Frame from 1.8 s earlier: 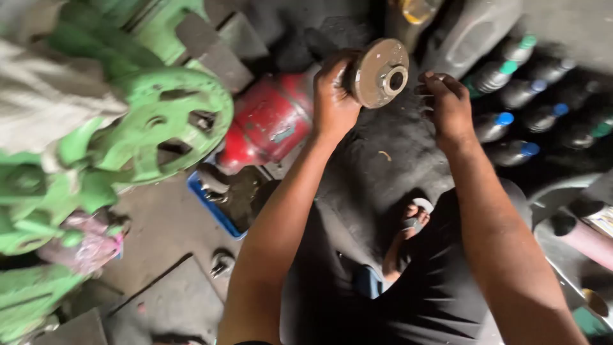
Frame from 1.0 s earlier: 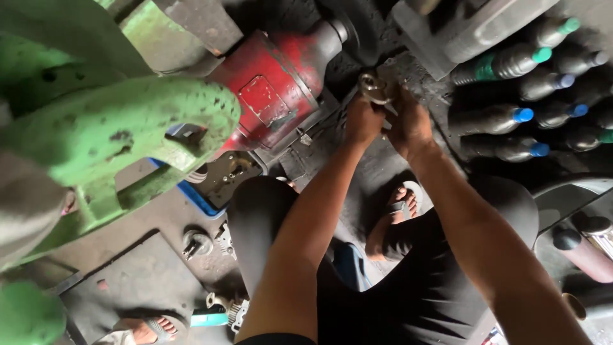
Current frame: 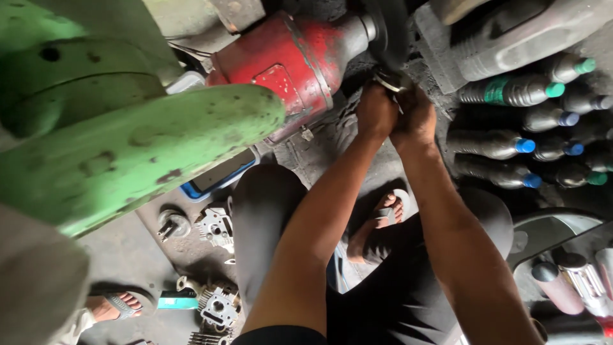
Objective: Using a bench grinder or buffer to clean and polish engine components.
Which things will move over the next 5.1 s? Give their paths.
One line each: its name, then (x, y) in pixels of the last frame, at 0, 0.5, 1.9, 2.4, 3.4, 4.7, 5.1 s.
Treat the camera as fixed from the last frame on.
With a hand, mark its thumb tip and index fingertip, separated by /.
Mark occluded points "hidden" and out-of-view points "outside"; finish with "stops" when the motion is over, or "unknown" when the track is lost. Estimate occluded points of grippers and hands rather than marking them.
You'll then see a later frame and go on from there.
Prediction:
left hand: (390, 94)/(392, 87) (394, 89)/(393, 80) (385, 92)/(388, 76) (384, 91)/(386, 80) (394, 98)/(391, 72) (389, 92)/(394, 74) (395, 91)/(395, 65)
right hand: (421, 88)/(406, 81) (422, 83)/(401, 73) (411, 84)/(394, 78) (409, 80)/(393, 74) (421, 87)/(408, 84) (424, 77)/(406, 75) (430, 82)/(421, 83)

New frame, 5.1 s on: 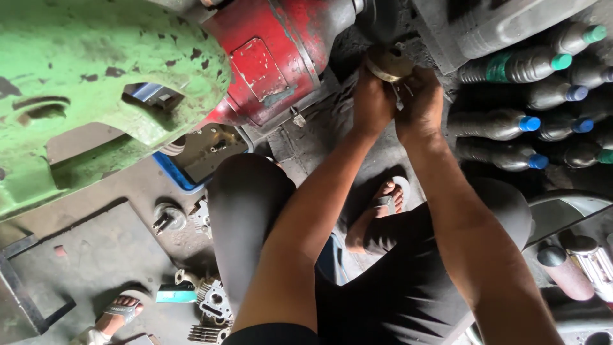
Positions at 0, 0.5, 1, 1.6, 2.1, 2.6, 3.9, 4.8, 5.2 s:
metal crankshaft half (round disc with shaft): (388, 63) (384, 70) (381, 54) (381, 57) (390, 64) (376, 74) (403, 63) (400, 60) (401, 57)
left hand: (386, 80)/(385, 52) (387, 87)/(387, 66) (385, 73)/(383, 64) (387, 77)/(388, 68) (395, 77)/(394, 68) (388, 85)/(387, 70) (407, 77)/(407, 69) (417, 81)/(406, 76) (418, 75)/(410, 70)
right hand: (422, 70)/(413, 70) (413, 68)/(404, 69) (427, 57)/(398, 57) (428, 56)/(401, 56) (438, 64)/(419, 65) (406, 75)/(399, 72) (430, 68)/(423, 67) (421, 65)/(406, 65) (419, 66)/(410, 61)

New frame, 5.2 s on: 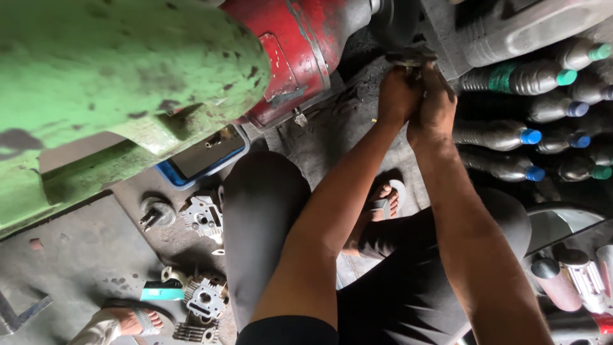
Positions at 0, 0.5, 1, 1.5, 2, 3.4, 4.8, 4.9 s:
metal crankshaft half (round disc with shaft): (410, 58) (396, 58) (384, 65) (391, 64) (406, 62) (391, 70) (415, 75) (413, 71)
left hand: (425, 76)/(417, 71) (405, 69)/(400, 65) (396, 76)/(386, 70) (401, 76)/(396, 74) (414, 82)/(410, 74) (402, 80)/(400, 73) (405, 99)/(398, 99) (400, 99)/(397, 97)
right hand: (431, 69)/(421, 62) (410, 66)/(399, 55) (412, 61)/(393, 60) (417, 71)/(409, 65) (428, 65)/(418, 62) (416, 68)/(400, 66) (419, 102)/(431, 96) (417, 95)/(430, 90)

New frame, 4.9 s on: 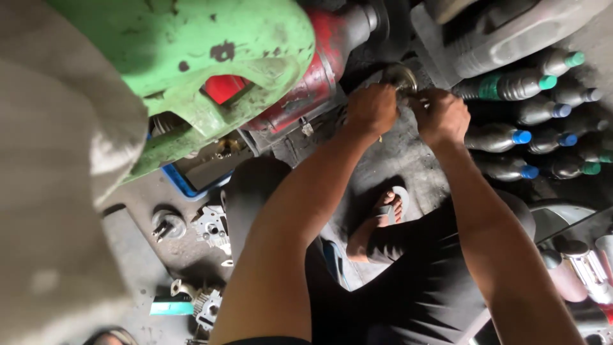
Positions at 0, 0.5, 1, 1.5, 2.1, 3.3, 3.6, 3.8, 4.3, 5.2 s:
left hand: (388, 104)/(386, 103) (395, 99)/(389, 101) (396, 93)/(392, 94) (394, 97)/(388, 100) (396, 97)/(391, 98) (401, 98)/(392, 101) (403, 94)/(390, 100) stops
right hand: (403, 100)/(415, 96) (414, 79)/(424, 79) (415, 89)/(423, 83) (409, 81)/(423, 72) (407, 92)/(422, 84) (406, 74)/(421, 67) (408, 91)/(424, 82) (409, 95)/(422, 85) (407, 70)/(415, 64) (415, 76)/(423, 68)

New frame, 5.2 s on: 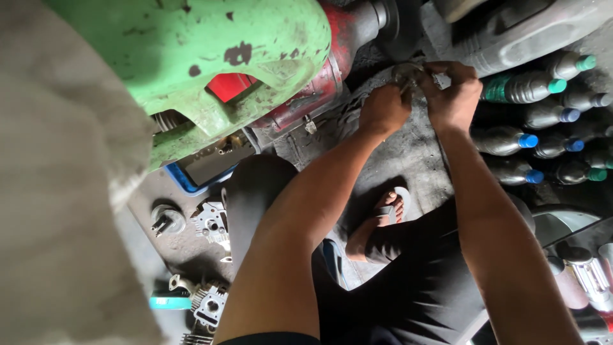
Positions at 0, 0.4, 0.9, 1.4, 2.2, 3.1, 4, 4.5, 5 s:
metal crankshaft half (round disc with shaft): (409, 78) (409, 76) (405, 79) (405, 81) (443, 57) (415, 74) (430, 70) (434, 60) (425, 64)
left hand: (411, 92)/(401, 98) (410, 90)/(399, 96) (405, 94)/(395, 101) (408, 93)/(395, 101) (400, 72)/(413, 96) (400, 89)/(407, 90) (413, 84)/(418, 83) (416, 78)/(421, 75) (403, 80)/(411, 79)
right hand: (423, 74)/(433, 66) (419, 92)/(429, 85) (419, 81)/(433, 74) (421, 92)/(429, 86) (449, 65)/(442, 52) (413, 81)/(409, 82) (422, 84)/(422, 72) (424, 81)/(429, 66) (406, 76)/(416, 69)

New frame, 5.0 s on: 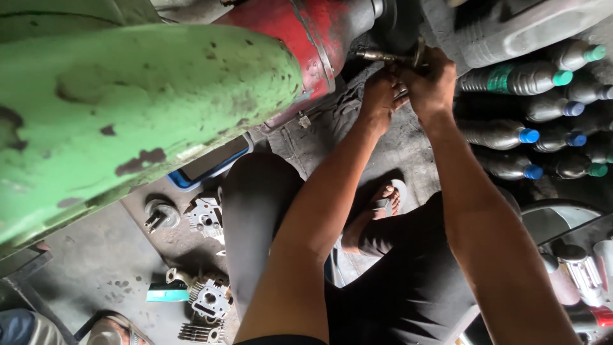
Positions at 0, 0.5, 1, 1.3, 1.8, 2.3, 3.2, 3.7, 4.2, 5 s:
metal crankshaft half (round disc with shaft): (418, 56) (412, 56) (421, 66) (416, 73) (411, 70) (423, 54) (419, 51) (401, 69) (418, 54) (408, 59)
left hand: (396, 72)/(404, 71) (392, 70)/(398, 74) (406, 82)/(413, 82) (404, 85)/(405, 70) (402, 76)/(406, 75) (409, 75)/(418, 73) (409, 69)/(416, 74) (396, 80)/(388, 88) (406, 71)/(413, 72) (400, 68)/(410, 75)
right hand: (396, 70)/(407, 61) (394, 71)/(402, 59) (417, 81)/(421, 64) (425, 91)/(424, 67) (407, 79)/(411, 58) (415, 78)/(419, 52) (415, 73)/(412, 53) (412, 78)/(406, 66) (407, 73)/(411, 55) (403, 63)/(401, 55)

